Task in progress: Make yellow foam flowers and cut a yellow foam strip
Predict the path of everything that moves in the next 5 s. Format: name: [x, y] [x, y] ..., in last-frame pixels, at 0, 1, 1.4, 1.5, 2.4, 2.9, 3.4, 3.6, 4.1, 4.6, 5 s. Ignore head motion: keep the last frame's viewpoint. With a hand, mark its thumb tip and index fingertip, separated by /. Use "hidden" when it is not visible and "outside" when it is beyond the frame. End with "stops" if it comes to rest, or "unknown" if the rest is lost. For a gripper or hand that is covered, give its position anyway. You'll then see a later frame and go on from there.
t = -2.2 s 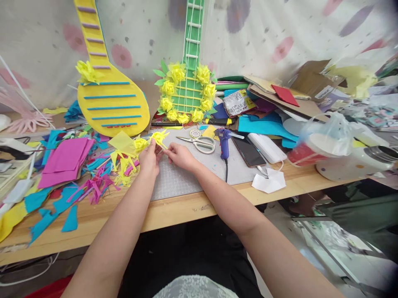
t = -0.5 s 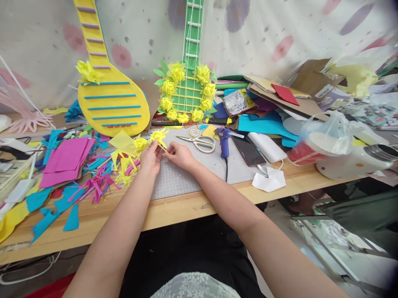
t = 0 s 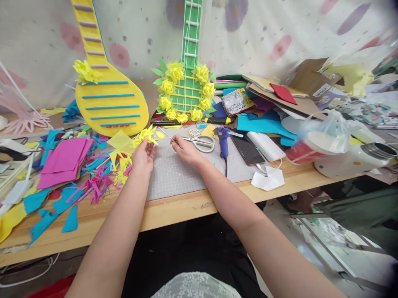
yellow foam flower: [148, 135] [167, 141] [170, 143] [170, 143] [169, 143] [170, 138] [170, 136] [171, 135] [171, 134] [167, 136] [163, 136]
thin wooden stick: [170, 138] [177, 137] [175, 135] [175, 135] [174, 135] [180, 132] [177, 137] [178, 137] [178, 137] [176, 140] [174, 139]
left hand: [147, 139]/[147, 139] [164, 143]/[161, 142] [170, 146]/[166, 142] [170, 146]/[166, 142] [166, 148]/[166, 142] [166, 147]/[163, 144] [170, 146]/[170, 144] [170, 146]/[171, 141] [170, 145]/[170, 139] [168, 145]/[166, 141] [165, 142]/[162, 140]
right hand: [172, 145]/[172, 147] [177, 145]/[177, 145] [178, 146]/[178, 146] [178, 146]/[178, 146] [178, 146]/[177, 146] [178, 142]/[178, 142] [171, 145]/[174, 146] stops

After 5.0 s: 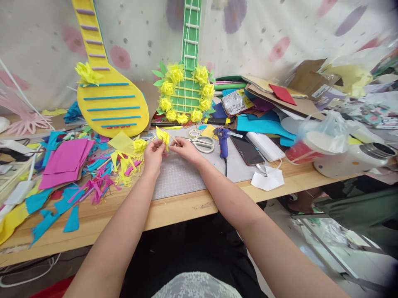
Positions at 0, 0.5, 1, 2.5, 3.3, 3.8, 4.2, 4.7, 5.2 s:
thin wooden stick: [174, 140] [177, 135] [178, 136] [178, 137] [165, 142] [164, 143] stops
left hand: [165, 143]/[163, 141] [167, 145]/[167, 143] [168, 142]/[169, 141] [169, 142]/[168, 143] [163, 143]/[161, 139] [163, 141]/[162, 140] [158, 141]/[156, 141] stops
right hand: [169, 146]/[173, 148] [175, 140]/[175, 139] [175, 141]/[176, 141] [176, 143]/[176, 142] [169, 144]/[172, 150] [168, 145]/[172, 154] [164, 147]/[169, 150] [166, 145]/[169, 153] [167, 147]/[171, 149]

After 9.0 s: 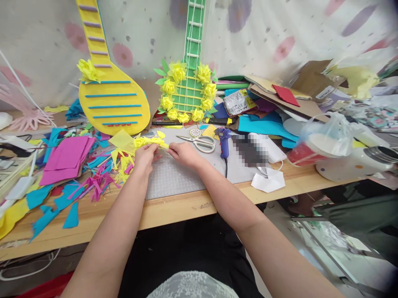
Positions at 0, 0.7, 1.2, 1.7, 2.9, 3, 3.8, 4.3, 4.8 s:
yellow foam flower: [156, 142] [156, 142] [158, 139] [158, 140] [151, 140] [150, 140] [164, 144] [176, 133] [176, 134]
thin wooden stick: [165, 148] [166, 147] [166, 147] [166, 148] [168, 141] [171, 138] hidden hidden hidden
left hand: [159, 144]/[157, 146] [156, 143]/[158, 144] [157, 142]/[158, 144] [157, 140]/[160, 139] [148, 139]/[152, 136] [149, 139]/[151, 136] [162, 141]/[163, 141] [168, 145]/[170, 143] [173, 148]/[174, 143]
right hand: [167, 151]/[170, 154] [169, 150]/[175, 156] [169, 150]/[174, 155] [167, 151]/[173, 152] [172, 141]/[171, 141] [176, 137]/[177, 138] [170, 149]/[173, 149] [177, 142]/[179, 143] [176, 144]/[179, 144]

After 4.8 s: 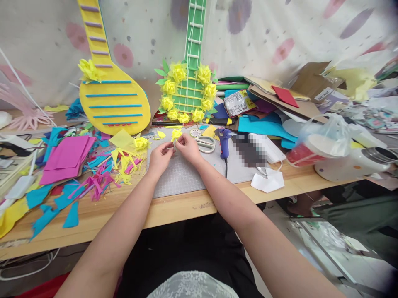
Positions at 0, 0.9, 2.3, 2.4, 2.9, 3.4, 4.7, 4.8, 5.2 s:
yellow foam flower: [177, 134] [171, 136] [157, 131] [156, 131] [163, 131] [164, 133] [160, 136] stops
left hand: [173, 148]/[174, 143] [165, 141]/[165, 143] [157, 139]/[156, 138] [157, 140]/[156, 139] [165, 144]/[164, 138] [164, 141]/[162, 141] [160, 139]/[158, 140] [160, 139]/[158, 140] [158, 141]/[155, 139]
right hand: [176, 144]/[179, 144] [171, 148]/[172, 149] [171, 140]/[170, 140] [170, 141]/[170, 142] [173, 141]/[174, 142] [170, 141]/[173, 147] [168, 143]/[170, 148] [167, 143]/[172, 147] [166, 149]/[170, 149]

